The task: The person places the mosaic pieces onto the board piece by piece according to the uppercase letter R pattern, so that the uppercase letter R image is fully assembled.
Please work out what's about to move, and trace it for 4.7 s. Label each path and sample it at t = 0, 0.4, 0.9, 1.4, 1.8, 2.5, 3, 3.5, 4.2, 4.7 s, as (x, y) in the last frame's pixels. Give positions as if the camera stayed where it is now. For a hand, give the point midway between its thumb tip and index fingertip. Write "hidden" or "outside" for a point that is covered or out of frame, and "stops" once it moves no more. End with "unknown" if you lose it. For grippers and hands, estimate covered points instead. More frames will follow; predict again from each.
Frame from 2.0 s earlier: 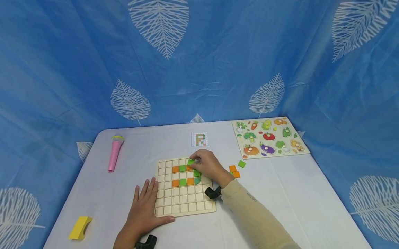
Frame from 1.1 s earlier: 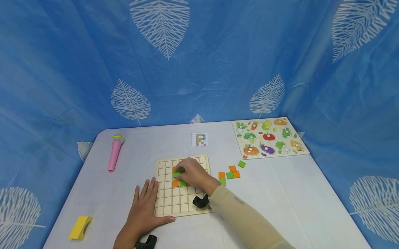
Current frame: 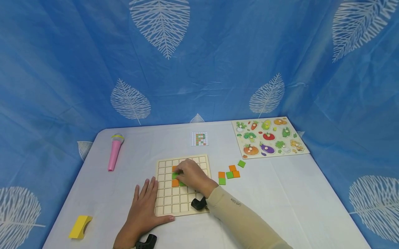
right hand: (175, 176) (187, 171) (209, 163) (225, 166) (226, 172) (225, 176) stops

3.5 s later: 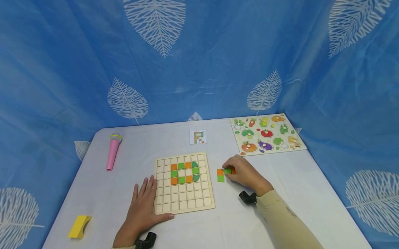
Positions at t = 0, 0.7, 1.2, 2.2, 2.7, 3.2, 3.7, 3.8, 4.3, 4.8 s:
green square mosaic tile: (228, 171) (227, 172) (227, 172) (191, 181) (175, 189) stops
right hand: (226, 173) (224, 174) (225, 173) (189, 183) (173, 190) (170, 192) (171, 193) (172, 193) (175, 192) (197, 174)

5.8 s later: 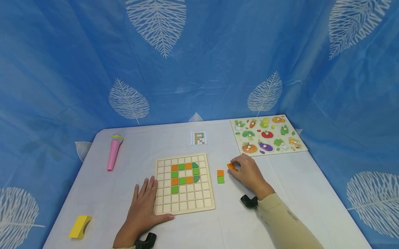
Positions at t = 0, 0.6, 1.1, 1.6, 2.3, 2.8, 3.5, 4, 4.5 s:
orange square mosaic tile: (231, 166) (231, 166) (230, 166) (230, 166) (229, 168) (229, 168) (203, 177) (187, 185) (183, 188)
right hand: (231, 168) (230, 167) (231, 167) (231, 167) (230, 169) (230, 169) (204, 177) (187, 187) (184, 189)

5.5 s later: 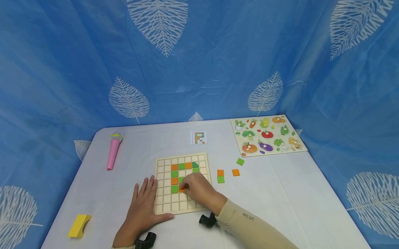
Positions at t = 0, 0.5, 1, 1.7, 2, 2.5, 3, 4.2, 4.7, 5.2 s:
right hand: (182, 191) (181, 190) (185, 189) (199, 176) (206, 172) (214, 168) (221, 166) (224, 172) (222, 172) (217, 173)

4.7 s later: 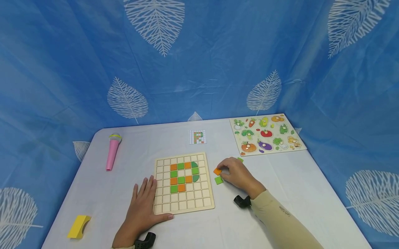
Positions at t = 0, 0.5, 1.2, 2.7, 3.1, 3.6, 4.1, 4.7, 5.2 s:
orange square mosaic tile: (218, 171) (217, 171) (216, 170) (175, 198) stops
right hand: (221, 172) (216, 173) (216, 172) (173, 200) (173, 199) (172, 200) (172, 200) (182, 189) (201, 176)

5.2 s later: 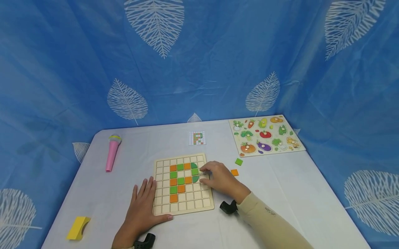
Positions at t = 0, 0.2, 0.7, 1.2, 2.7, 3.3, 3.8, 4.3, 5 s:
green square mosaic tile: (218, 181) (218, 181) (218, 181) (218, 181) (218, 180) (216, 179) (205, 184) (179, 201) (173, 208)
right hand: (201, 177) (206, 176) (215, 176) (219, 178) (219, 181) (217, 181) (205, 186) (179, 204) (173, 210)

